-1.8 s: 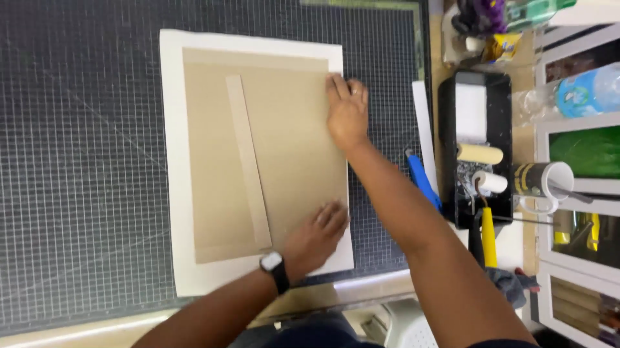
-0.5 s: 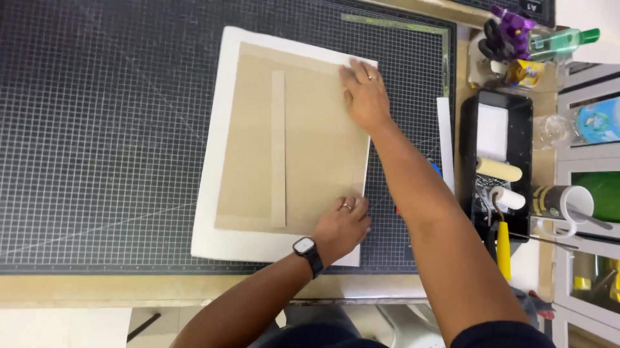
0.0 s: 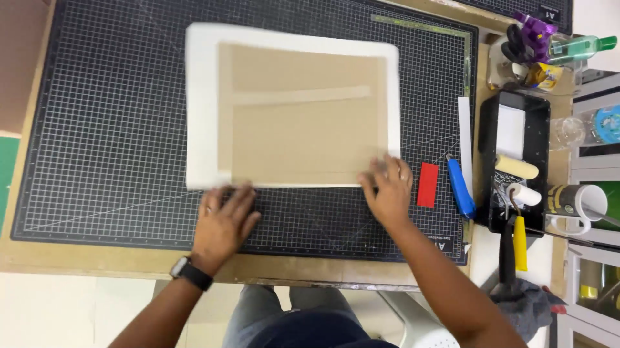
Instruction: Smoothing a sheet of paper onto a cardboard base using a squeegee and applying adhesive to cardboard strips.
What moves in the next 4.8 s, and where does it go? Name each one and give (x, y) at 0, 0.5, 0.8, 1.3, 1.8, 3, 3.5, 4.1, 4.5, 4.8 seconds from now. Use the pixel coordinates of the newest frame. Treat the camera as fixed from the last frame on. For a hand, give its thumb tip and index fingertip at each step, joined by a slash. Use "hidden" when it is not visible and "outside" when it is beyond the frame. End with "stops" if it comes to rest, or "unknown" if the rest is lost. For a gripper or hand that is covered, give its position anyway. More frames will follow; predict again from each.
white paper sheet with cardboard base: (295, 111) (304, 105) (298, 123) (283, 159) (283, 153) stops
narrow cardboard strip: (302, 95) (329, 95) (324, 110) (307, 156) (302, 157) (299, 173) (341, 182) (362, 156) (355, 159) (355, 159)
left hand: (258, 213)/(255, 192) (282, 170)/(262, 147) (255, 160)/(239, 144) (258, 192)/(242, 165) (312, 202)/(279, 172) (312, 209)/(270, 178) (350, 226)/(323, 184) (342, 107)/(344, 98) stops
right hand: (361, 177)/(370, 162) (367, 89)/(372, 79) (363, 117)/(366, 109) (340, 172)/(340, 160) (306, 180)/(305, 172) (311, 181)/(310, 178) (345, 174)/(343, 161) (360, 146)/(368, 128) (355, 148)/(359, 130) (353, 149)/(358, 130)

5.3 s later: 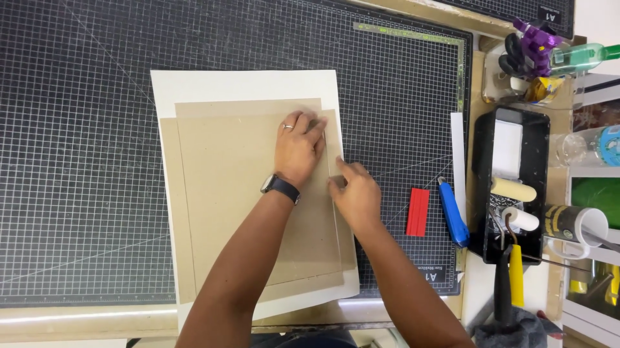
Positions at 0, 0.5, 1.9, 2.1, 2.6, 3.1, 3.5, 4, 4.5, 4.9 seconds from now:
left hand: (319, 135)/(325, 122) (319, 134)/(325, 120) (318, 138)/(323, 123) (318, 137)/(323, 123) (328, 151)/(325, 122) (328, 161)/(331, 147) (340, 234)/(335, 187) (339, 240)/(338, 196) (337, 250)/(339, 197) (343, 241)/(339, 195)
right hand: (332, 181)/(339, 160) (332, 180)/(337, 160) (333, 184)/(336, 164) (333, 184)/(335, 162) (333, 187)/(337, 166) (340, 226)/(347, 204) (345, 231)/(347, 204) (345, 233)/(352, 199) (350, 218)/(348, 191) (332, 120)/(327, 108)

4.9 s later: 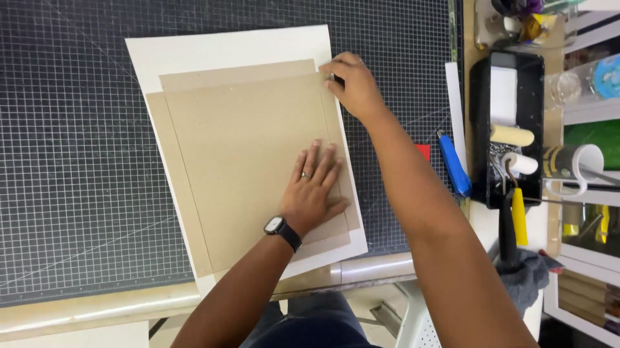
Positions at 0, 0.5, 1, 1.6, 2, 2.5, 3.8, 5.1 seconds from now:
left hand: (350, 203)/(342, 159) (350, 201)/(342, 159) (350, 201)/(340, 160) (349, 204)/(347, 162) (348, 211)/(346, 178) (344, 211)/(345, 177) (333, 180)/(338, 150) (326, 125)/(323, 111)
right hand: (326, 83)/(320, 70) (322, 85)/(319, 77) (328, 82)/(318, 73) (353, 219)/(358, 205) (353, 221)/(361, 201) (363, 174)/(363, 160) (353, 166)/(346, 149) (333, 93)/(328, 76)

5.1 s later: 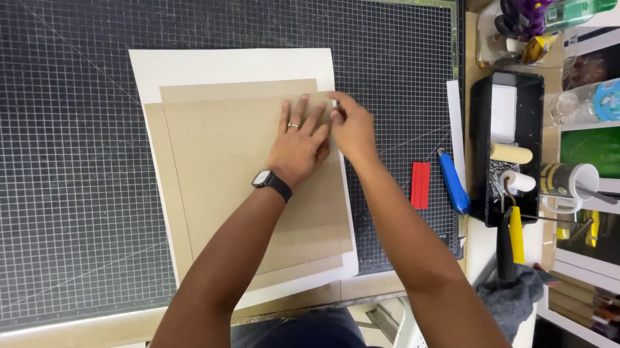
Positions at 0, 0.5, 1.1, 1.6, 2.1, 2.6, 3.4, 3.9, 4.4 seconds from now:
white paper sheet with cardboard base: (244, 169) (244, 169) (244, 169) (244, 169) (244, 169) (252, 186) (262, 181) (268, 178) (264, 166)
red squeegee: (419, 185) (419, 185) (419, 185) (419, 185) (419, 185) (419, 185) (419, 185) (429, 184) (338, 210)
left hand: (327, 144)/(324, 129) (339, 186)/(334, 139) (350, 246)/(349, 245) (346, 243)/(350, 245) (344, 283)/(348, 250) (291, 303)/(303, 288) unknown
right hand: (336, 112)/(330, 95) (324, 107)/(322, 96) (340, 110)/(318, 93) (335, 108)/(319, 96) (332, 116)/(321, 101) (337, 103)/(340, 79) (428, 185)/(443, 182) (420, 188)/(439, 175) (347, 214)/(334, 201)

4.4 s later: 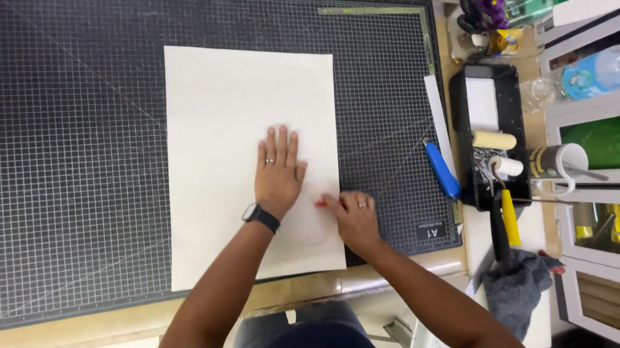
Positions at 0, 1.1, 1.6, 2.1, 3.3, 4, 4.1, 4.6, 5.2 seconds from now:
red squeegee: (327, 203) (335, 224) (334, 224) (335, 225) (323, 178) (348, 222) (346, 220) (343, 196) (338, 102)
left hand: (306, 163)/(295, 135) (306, 166)/(296, 139) (310, 185)/(301, 157) (309, 187)/(301, 158) (306, 185)/(303, 158) (321, 190)/(318, 161) stops
right hand: (337, 208)/(324, 196) (343, 227)/(335, 218) (341, 226)/(336, 219) (341, 227)/(337, 221) (330, 184)/(324, 174) (344, 228)/(362, 207) (343, 227)/(360, 207) (339, 204)/(357, 185) (333, 113)/(353, 89)

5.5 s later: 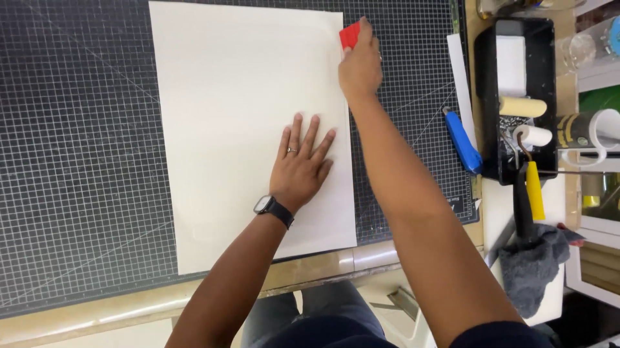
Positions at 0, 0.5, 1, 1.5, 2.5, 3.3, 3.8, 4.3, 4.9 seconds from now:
red squeegee: (351, 39) (339, 81) (341, 63) (339, 66) (347, 187) (346, 211) (345, 189) (338, 27) (343, 48)
left hand: (332, 160)/(334, 129) (327, 162)/(321, 132) (330, 158)/(323, 128) (329, 162)/(322, 132) (327, 157)/(322, 132) (327, 158)/(322, 131) (327, 158)/(322, 132) (329, 157)/(325, 129) (325, 178)/(301, 148)
right hand: (350, 51)/(366, 19) (348, 84)/(335, 71) (350, 68)/(338, 50) (347, 72)/(338, 56) (355, 190)/(340, 176) (353, 216)/(338, 203) (351, 192)/(334, 183) (349, 37)/(341, 11) (350, 57)/(340, 31)

